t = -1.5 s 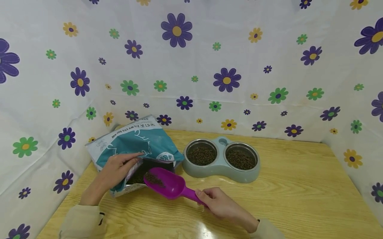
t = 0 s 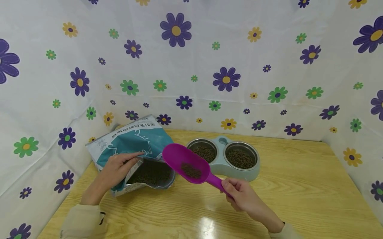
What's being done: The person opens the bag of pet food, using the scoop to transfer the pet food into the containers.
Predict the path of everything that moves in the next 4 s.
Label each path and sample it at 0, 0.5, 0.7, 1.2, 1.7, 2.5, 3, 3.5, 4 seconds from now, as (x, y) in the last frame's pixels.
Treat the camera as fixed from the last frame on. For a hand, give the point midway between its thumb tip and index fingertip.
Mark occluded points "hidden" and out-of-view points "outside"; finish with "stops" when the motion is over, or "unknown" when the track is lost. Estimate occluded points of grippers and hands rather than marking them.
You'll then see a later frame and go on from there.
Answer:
magenta plastic scoop: (196, 169) (235, 154) (245, 153) (256, 153) (256, 153) (257, 153) (281, 155) (293, 166) (295, 171)
left hand: (139, 153) (140, 153) (139, 153) (139, 153) (139, 153) (139, 153) (138, 155) (130, 173) (126, 182)
right hand: (214, 183) (244, 168) (252, 166) (260, 166) (260, 165) (261, 168) (282, 169) (293, 185) (291, 186)

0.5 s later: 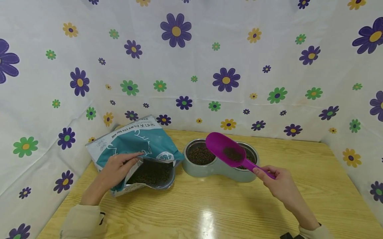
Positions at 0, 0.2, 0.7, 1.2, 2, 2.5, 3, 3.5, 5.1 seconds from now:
magenta plastic scoop: (235, 155) (245, 153) (256, 153) (256, 153) (257, 153) (281, 155) (293, 166) (294, 171) (290, 176)
left hand: (139, 154) (139, 153) (139, 153) (139, 153) (139, 153) (138, 155) (130, 173) (126, 182) (124, 182)
right hand: (244, 168) (252, 166) (260, 167) (260, 166) (261, 168) (282, 170) (293, 185) (290, 186) (266, 186)

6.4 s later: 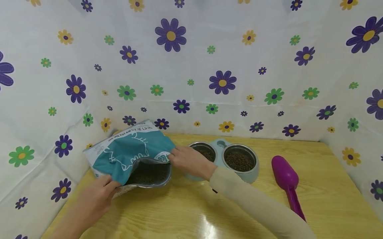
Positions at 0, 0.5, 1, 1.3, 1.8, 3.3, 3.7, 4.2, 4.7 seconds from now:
teal and white pet food bag: (132, 154) (119, 147) (115, 144) (115, 145) (119, 145) (119, 148) (119, 148) (118, 150) (113, 151)
left hand: (118, 185) (71, 144) (65, 126) (67, 127) (93, 116) (103, 126) (105, 127) (106, 123) (105, 118)
right hand: (169, 156) (155, 115) (140, 100) (142, 102) (132, 108) (127, 112) (125, 111) (121, 113) (124, 110)

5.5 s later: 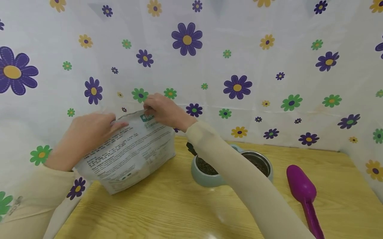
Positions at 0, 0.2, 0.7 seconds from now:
left hand: (117, 128) (104, 135) unknown

